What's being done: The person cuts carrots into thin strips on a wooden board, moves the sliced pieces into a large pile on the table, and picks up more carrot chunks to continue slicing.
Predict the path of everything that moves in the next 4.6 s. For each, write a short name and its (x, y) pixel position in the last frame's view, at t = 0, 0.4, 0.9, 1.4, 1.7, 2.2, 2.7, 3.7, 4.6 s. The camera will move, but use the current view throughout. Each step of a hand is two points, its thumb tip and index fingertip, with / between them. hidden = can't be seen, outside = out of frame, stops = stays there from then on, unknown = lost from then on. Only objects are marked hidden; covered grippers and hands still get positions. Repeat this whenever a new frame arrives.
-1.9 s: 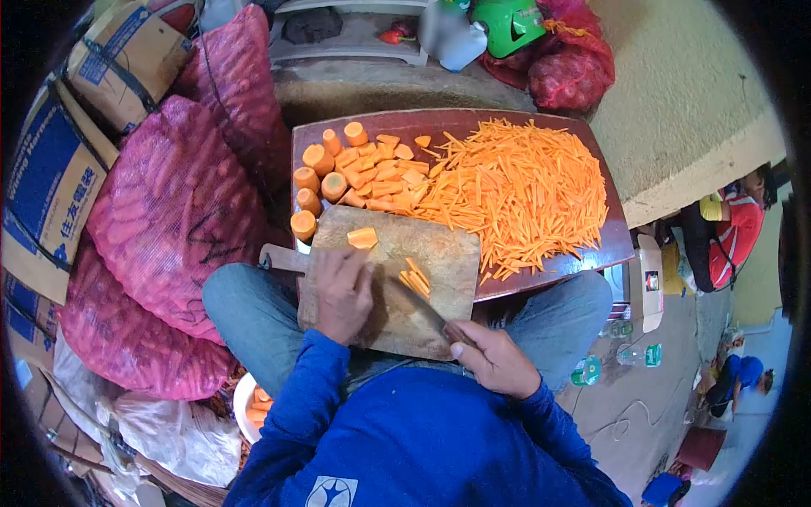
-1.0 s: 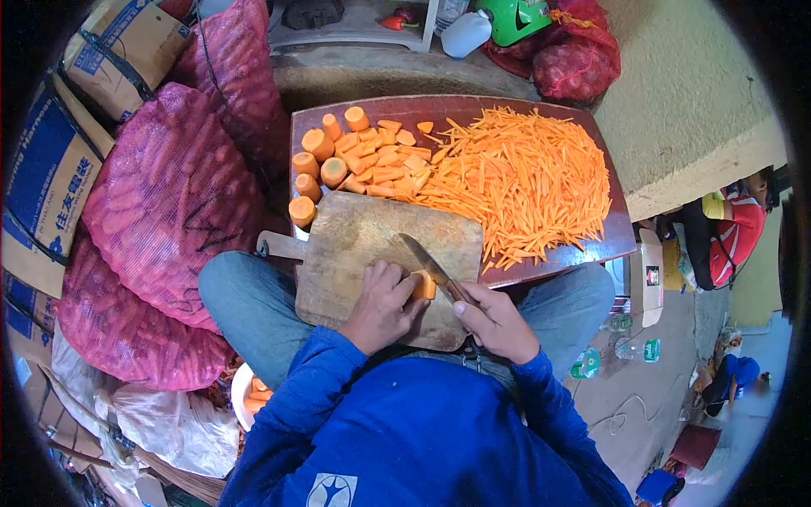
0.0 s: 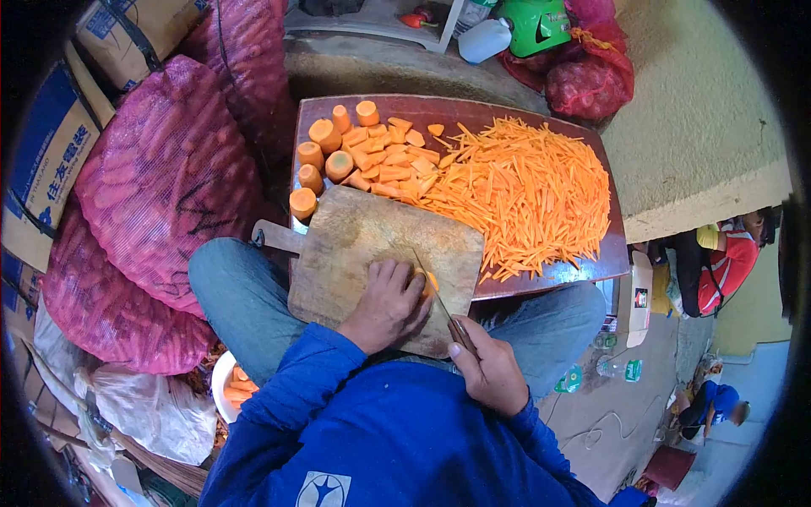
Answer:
kitchen knife with wooden handle: (441, 303) (437, 285) (426, 275) (426, 277) (422, 280) (420, 276) (425, 285) (413, 277) (444, 296)
carrot slice: (427, 284) (426, 280) (424, 268) (424, 269) (423, 270) (424, 270) (421, 279) (424, 269) (430, 269)
left hand: (426, 299)/(419, 280) (425, 299)/(419, 282) (410, 311)/(424, 284) (408, 306)/(420, 284) (409, 306)/(420, 284) (410, 303)/(418, 283) (405, 307)/(413, 283) (401, 304)/(411, 281) (385, 264)/(383, 259)
right hand: (452, 347)/(453, 320) (449, 321)/(450, 302) (441, 315)/(442, 294) (443, 319)/(440, 292) (436, 318)/(434, 293) (438, 317)/(436, 290) (442, 330)/(439, 305) (431, 316)/(430, 291) (471, 329)/(463, 313)

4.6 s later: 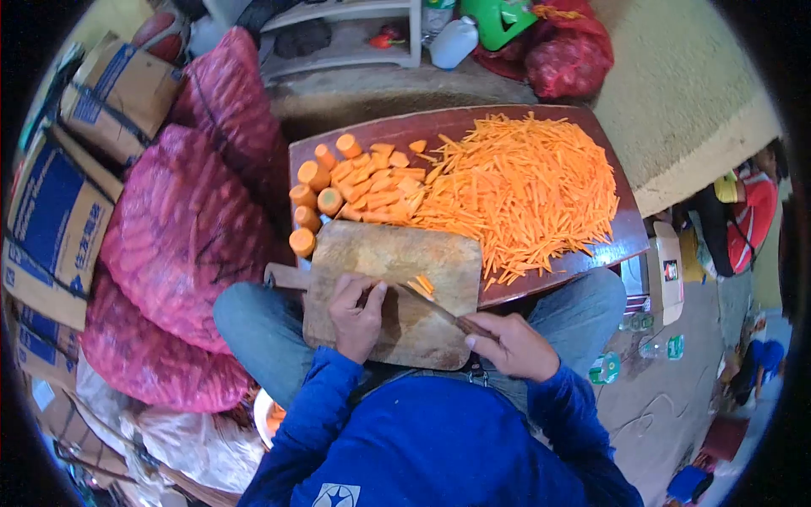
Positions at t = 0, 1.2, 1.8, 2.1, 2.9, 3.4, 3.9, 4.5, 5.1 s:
kitchen knife with wooden handle: (440, 311) (522, 211) (512, 216) (510, 216) (470, 267) (439, 294) (426, 308) (422, 317) (416, 311)
carrot slice: hidden hidden hidden hidden (422, 276) (406, 295) (401, 294) stops
left hand: (383, 287)/(380, 283) (435, 202)/(436, 186) (422, 185)/(419, 172) (422, 177)/(422, 167) (407, 285)/(418, 269) (400, 318)/(409, 303) (393, 317)/(401, 301) stops
right hand: (470, 339)/(464, 324) (534, 243)/(523, 246) (524, 245)/(508, 239) (521, 247)/(506, 238) (500, 289)/(478, 278) (470, 322)/(453, 302) (450, 347)/(442, 322) (445, 363)/(441, 325) (435, 352)/(431, 321)

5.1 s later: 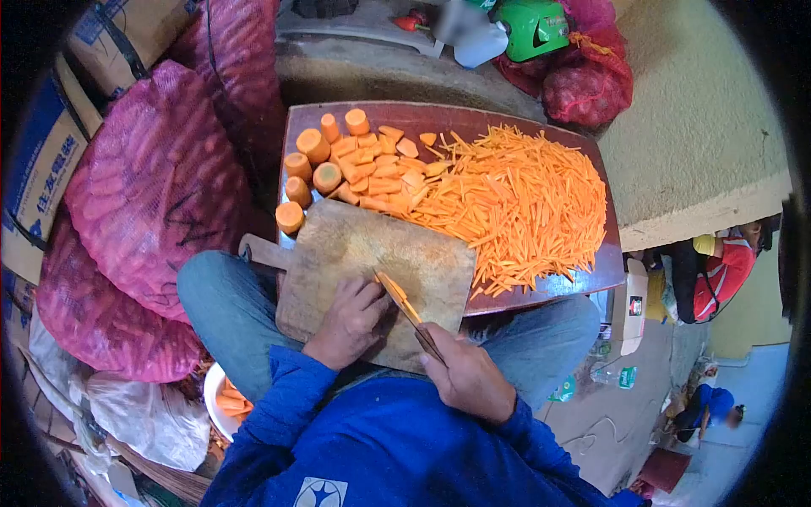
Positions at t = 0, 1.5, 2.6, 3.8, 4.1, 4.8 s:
kitchen knife with wooden handle: (409, 313) (400, 309) (423, 300) (404, 322) (472, 251) (479, 251)
left hand: (384, 319)/(393, 298) (374, 323)/(383, 296) (379, 317)/(383, 298) (362, 291)/(362, 285) (367, 295)/(368, 287) (373, 198)/(382, 175)
right hand: (424, 358)/(424, 326) (414, 353)/(414, 322) (437, 340)/(435, 312) (423, 357)/(419, 334) (483, 287)/(486, 260) (501, 272)/(485, 260)

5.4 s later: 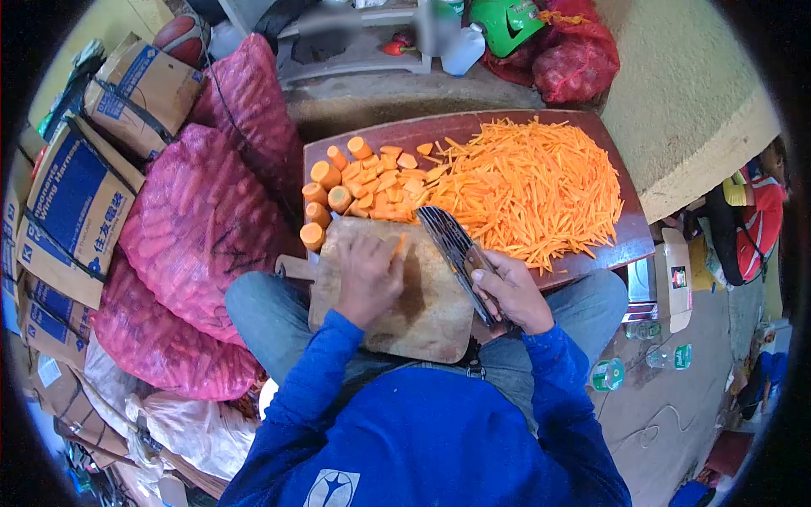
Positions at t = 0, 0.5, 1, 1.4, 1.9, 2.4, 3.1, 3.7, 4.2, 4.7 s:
kitchen knife with wooden handle: (456, 256) (421, 280) (422, 304) (416, 294) (415, 295) (408, 290) (410, 294) (412, 302) (485, 234) (446, 289)
carrot slice: (400, 246) (406, 282) (416, 285) (414, 283) (410, 275) (408, 275) (409, 274) (403, 274) hidden hidden
left hand: (395, 260)/(396, 244) (408, 308)/(410, 291) (407, 317)/(415, 294) (405, 310)/(411, 292) (407, 310)/(411, 296) (407, 307)/(410, 291) (404, 311)/(409, 294) (375, 279)/(373, 279) (390, 260)/(389, 243) (390, 189)/(394, 176)
right hand: (473, 273)/(462, 265) (440, 311)/(431, 295) (441, 349)/(445, 325) (433, 333)/(434, 307) (431, 335)/(433, 307) (421, 325)/(425, 300) (423, 329)/(426, 306) (434, 332)/(431, 315) (497, 269)/(495, 254) (460, 317)/(458, 305)

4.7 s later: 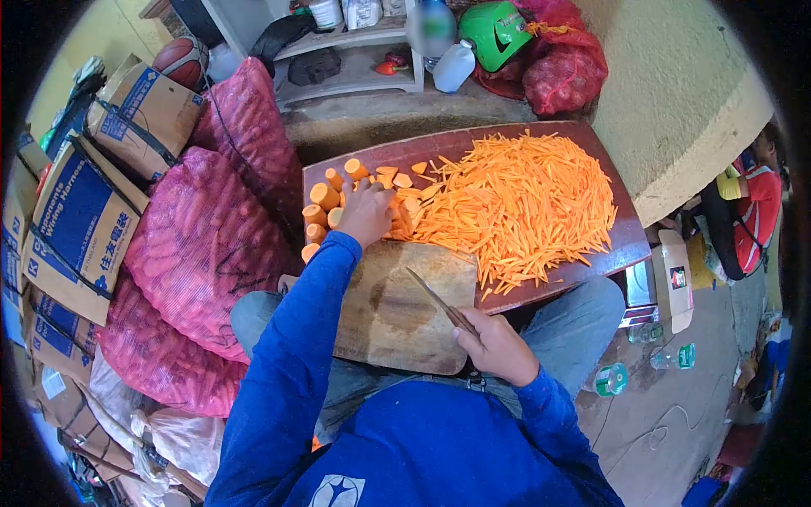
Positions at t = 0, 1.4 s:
kitchen knife with wooden handle: (442, 303) (423, 330)
left hand: (387, 208)/(390, 196) (405, 336)/(408, 318)
right hand: (457, 330)/(455, 319) (439, 369)/(440, 339)

